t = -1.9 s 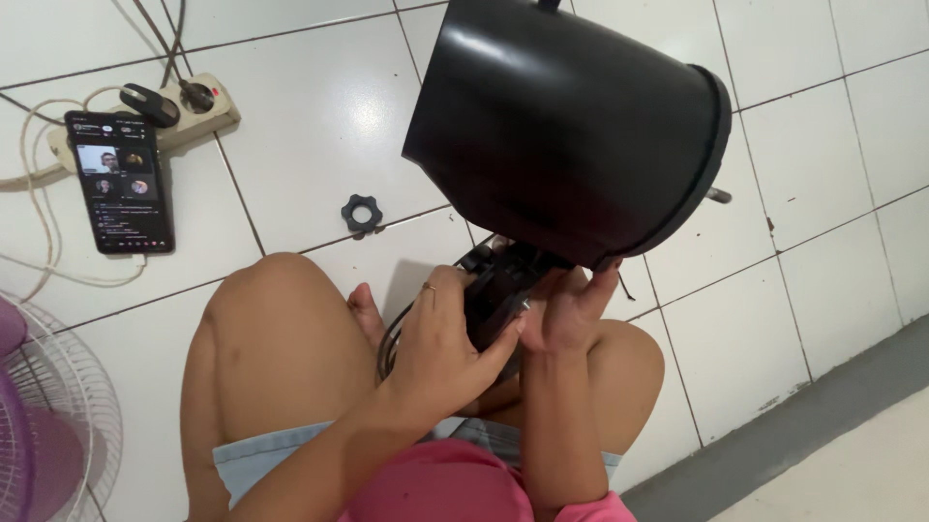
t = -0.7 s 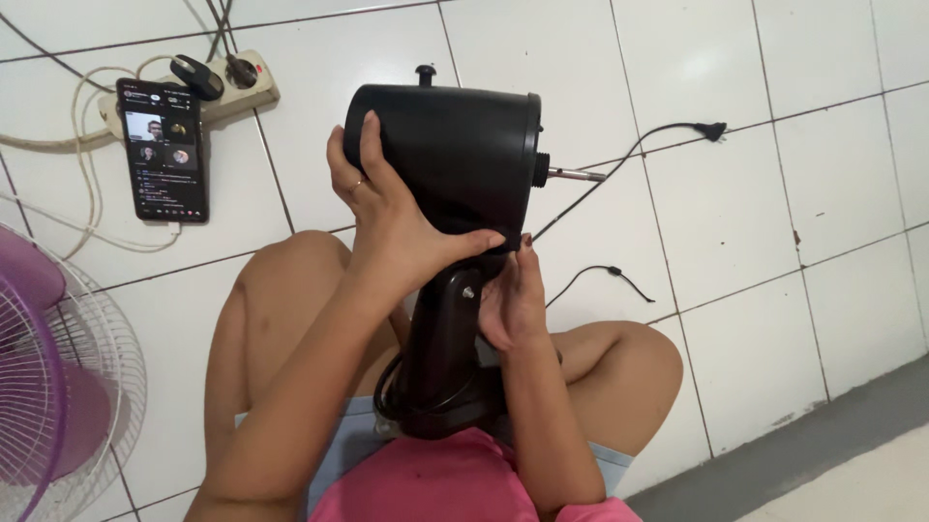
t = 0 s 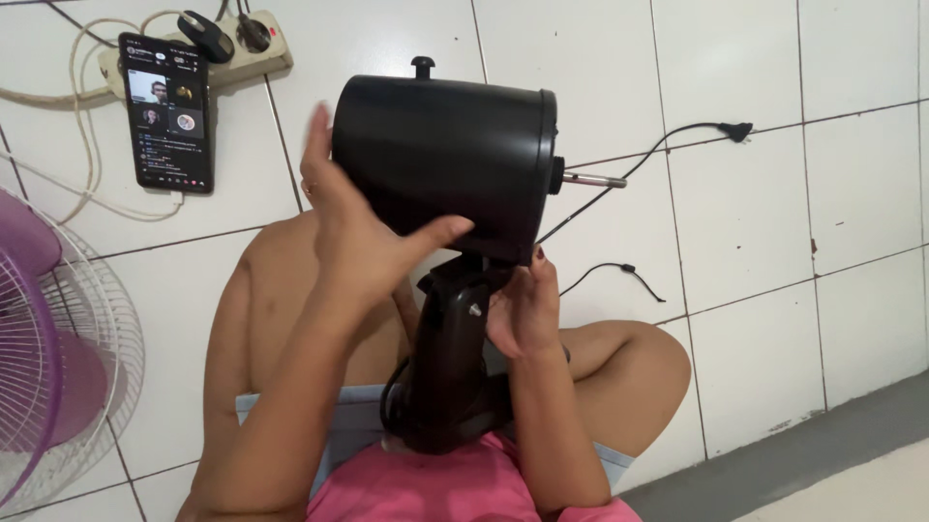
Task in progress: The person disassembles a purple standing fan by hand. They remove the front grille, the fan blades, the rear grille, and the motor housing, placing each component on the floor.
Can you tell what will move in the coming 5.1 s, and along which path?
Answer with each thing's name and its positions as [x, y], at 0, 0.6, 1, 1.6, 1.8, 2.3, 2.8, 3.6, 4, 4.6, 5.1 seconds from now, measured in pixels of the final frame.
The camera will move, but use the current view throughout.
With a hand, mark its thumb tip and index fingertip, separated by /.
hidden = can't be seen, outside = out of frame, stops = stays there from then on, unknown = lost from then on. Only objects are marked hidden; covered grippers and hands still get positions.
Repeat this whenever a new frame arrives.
black fan motor housing with stand: [447, 177] [438, 184] [423, 187] [408, 197] [412, 202] [462, 166] [400, 169] [390, 196] [387, 203] [421, 151] [464, 157]
left hand: [468, 222]/[308, 107] [373, 173]/[352, 127] [353, 173]/[345, 142] [333, 190]/[329, 152] [336, 192]/[341, 168] [427, 263]/[341, 196] [380, 262]/[428, 237] [381, 244]/[413, 222] [382, 263]/[408, 240] [389, 184]/[407, 155] [422, 207]/[430, 175]
right hand: [540, 255]/[500, 228] [536, 257]/[485, 238] [525, 256]/[484, 239] [507, 254]/[475, 211] [506, 277]/[487, 215] [478, 264]/[550, 200] [395, 296]/[491, 246] [461, 361]/[517, 329] [524, 377]/[519, 303] [506, 332]/[616, 218] [481, 269]/[465, 182]

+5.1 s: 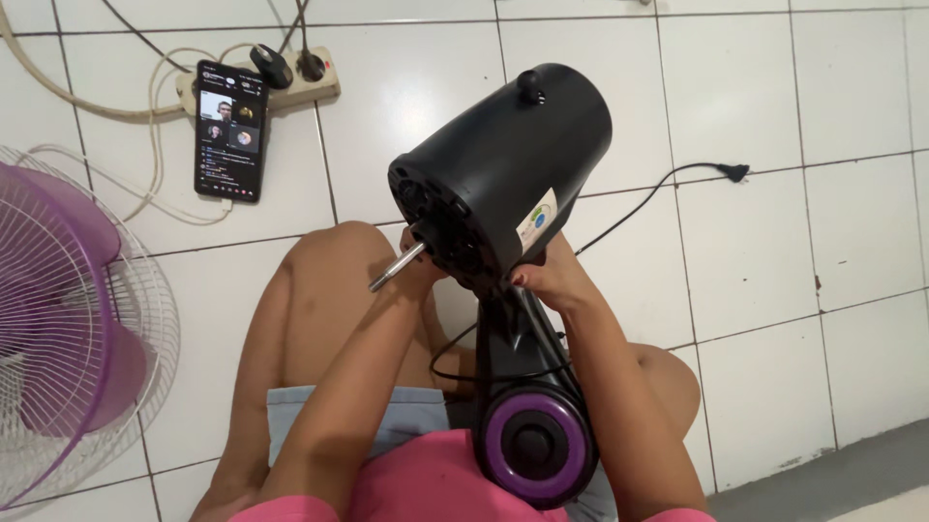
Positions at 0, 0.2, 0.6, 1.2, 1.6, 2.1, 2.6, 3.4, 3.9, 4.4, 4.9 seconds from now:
black fan motor housing with stand: [502, 180] [509, 182] [510, 180] [512, 186] [516, 191] [551, 193] [558, 197] [565, 206] [572, 207] [580, 209] [558, 202]
left hand: [458, 223]/[466, 196] [464, 224]/[468, 195] [469, 229]/[470, 199] [472, 230]/[469, 202] [443, 221]/[467, 205] [461, 208]/[480, 206] [483, 252]/[476, 247] [493, 253]/[489, 258] [503, 252]/[509, 233] [509, 260]/[513, 231] [499, 286]/[500, 215]
right hand: [521, 278]/[502, 202] [520, 281]/[514, 196] [515, 282]/[537, 190] [555, 259]/[547, 192] [574, 233]/[533, 205] [576, 262]/[543, 227] [585, 268]/[547, 231] [583, 266]/[543, 230] [587, 270]/[552, 230] [577, 253]/[566, 232] [620, 277]/[618, 204]

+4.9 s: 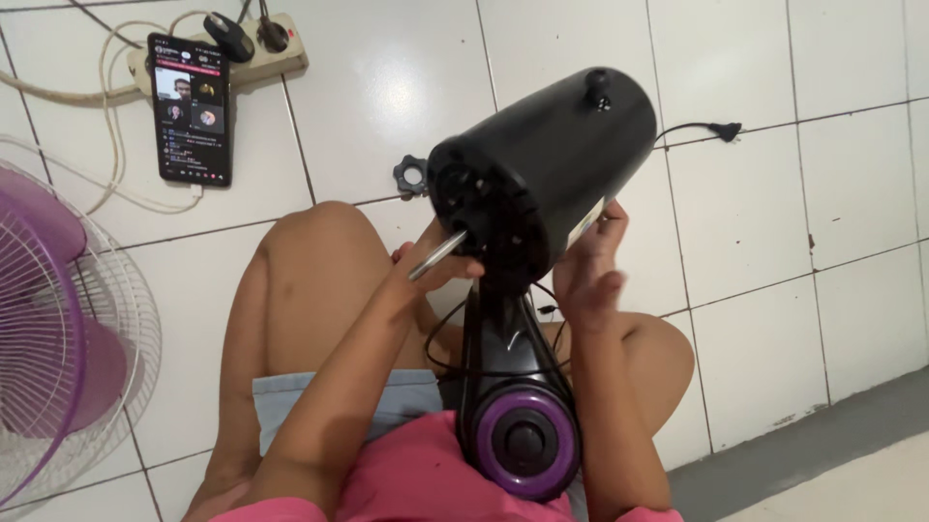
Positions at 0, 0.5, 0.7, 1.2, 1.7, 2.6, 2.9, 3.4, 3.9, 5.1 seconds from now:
black fan motor housing with stand: [540, 181] [536, 180] [536, 182] [539, 189] [540, 182] [543, 192] [534, 182] [514, 175] [554, 156] [624, 133]
left hand: [482, 271]/[481, 197] [484, 292]/[474, 209] [481, 288]/[475, 210] [485, 283]/[483, 207] [492, 275]/[494, 231] [497, 277]/[501, 232] [486, 279]/[482, 208] [475, 284]/[464, 195] [521, 285]/[412, 153] [573, 283]/[443, 123]
right hand: [604, 256]/[601, 179] [674, 180]/[630, 118] [646, 171]/[600, 136] [643, 178]/[596, 146] [519, 313]/[660, 195] [513, 296]/[634, 184] [521, 314]/[637, 180] [483, 310]/[491, 256] [496, 268]/[495, 235] [546, 186]/[545, 150]

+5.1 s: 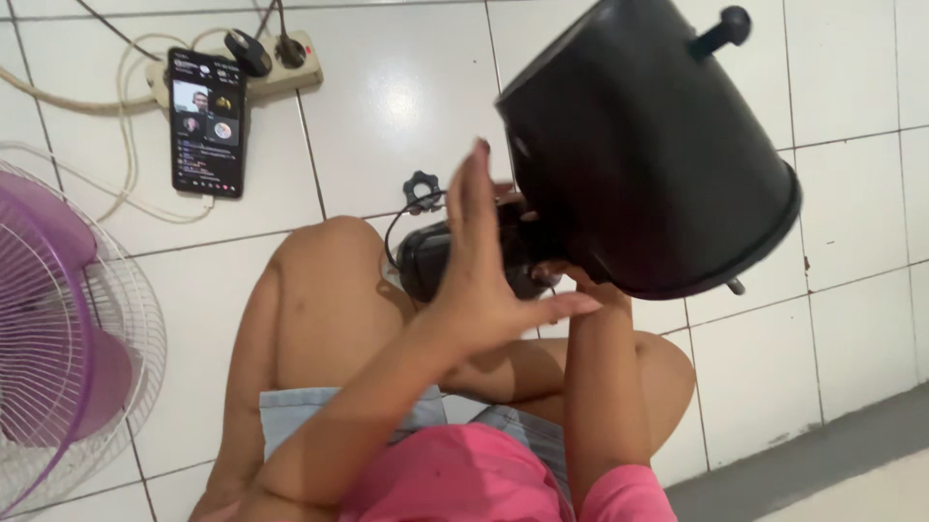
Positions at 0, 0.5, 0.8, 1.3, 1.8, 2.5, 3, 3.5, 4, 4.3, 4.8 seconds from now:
black fan motor housing with stand: [639, 160] [529, 162] [535, 156] [505, 178] [509, 190] [510, 165] [508, 171] [516, 162] [499, 165] [507, 173] [509, 170]
left hand: [590, 308]/[468, 148] [484, 234]/[487, 175] [483, 224]/[477, 159] [458, 239]/[466, 195] [474, 240]/[467, 229] [405, 194]/[429, 134] [461, 134]/[457, 86] [452, 124]/[457, 76] [286, 70]/[331, 8] [384, 101]/[418, 46] [369, 87]/[404, 26]
right hand: [560, 207]/[560, 172] [557, 190]/[552, 160] [561, 169]/[552, 143] [549, 165]/[534, 146] [550, 169]/[534, 158] [553, 243]/[571, 194] [554, 154]/[581, 102] [588, 167]/[640, 117] [703, 225]/[693, 194] [667, 220]/[661, 176] [677, 214]/[675, 165]

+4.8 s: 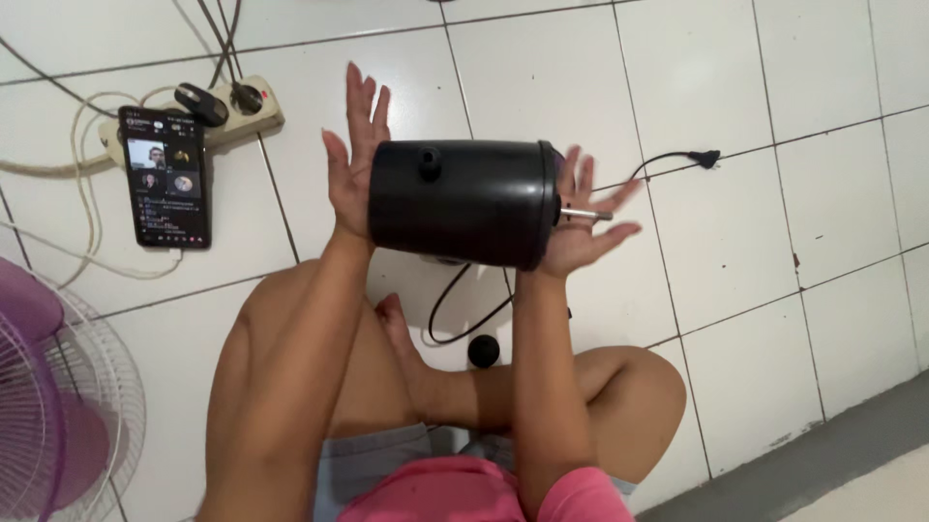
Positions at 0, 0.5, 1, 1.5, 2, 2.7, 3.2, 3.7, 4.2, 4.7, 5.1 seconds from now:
black fan motor housing with stand: [463, 204] [472, 210] [469, 205] [465, 205] [458, 206] [458, 206] [458, 206] [458, 206] [455, 181] [447, 173] [443, 150]
left hand: [309, 138]/[345, 71] [357, 167]/[391, 112] [415, 264]/[380, 140] [386, 248]/[380, 149] [311, 166]/[366, 118] [298, 107]/[339, 59] [321, 99]/[359, 51] [350, 172]/[352, 157] [452, 245]/[439, 211] [471, 224]/[452, 210] [468, 216]/[446, 197]
right hand: [642, 232]/[639, 180] [572, 214]/[550, 205] [545, 204]/[535, 193] [545, 200]/[539, 179] [569, 129]/[554, 102] [628, 104]/[607, 63] [587, 87]/[558, 47] [616, 173]/[604, 154] [552, 239]/[547, 221] [545, 247]/[538, 226] [570, 245]/[564, 226]

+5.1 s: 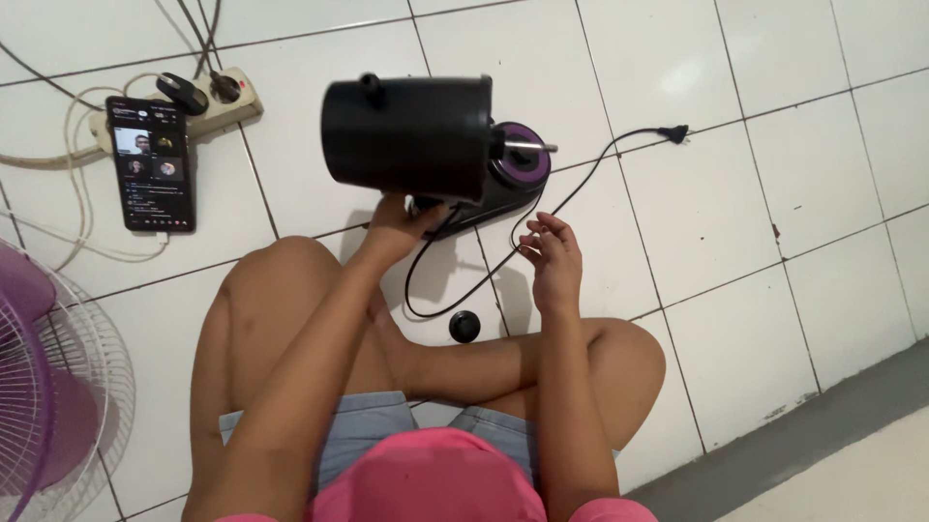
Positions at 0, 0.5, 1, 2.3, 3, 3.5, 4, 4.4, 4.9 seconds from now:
black fan motor housing with stand: [409, 141] [420, 149] [512, 155] [539, 136] [539, 136] [539, 136] [526, 150] [556, 123] [553, 45]
black power cord with plug: [472, 291] [472, 291] [472, 291] [641, 207] [507, 212] [455, 275] [460, 276] [454, 264] [443, 268]
left hand: [445, 209]/[424, 192] [455, 214]/[438, 205] [498, 228]/[489, 212] [651, 221]/[637, 223] [355, 129]/[363, 145] [425, 222]/[432, 210] [421, 194]/[433, 198] [413, 191]/[425, 192] [403, 200]/[415, 201]
right hand: [546, 234]/[540, 216] [481, 237]/[505, 204] [488, 220]/[491, 208] [636, 299]/[606, 278] [608, 248]/[605, 240] [520, 239]/[542, 187] [493, 222]/[504, 197] [489, 203]/[507, 183] [488, 140]/[512, 133]

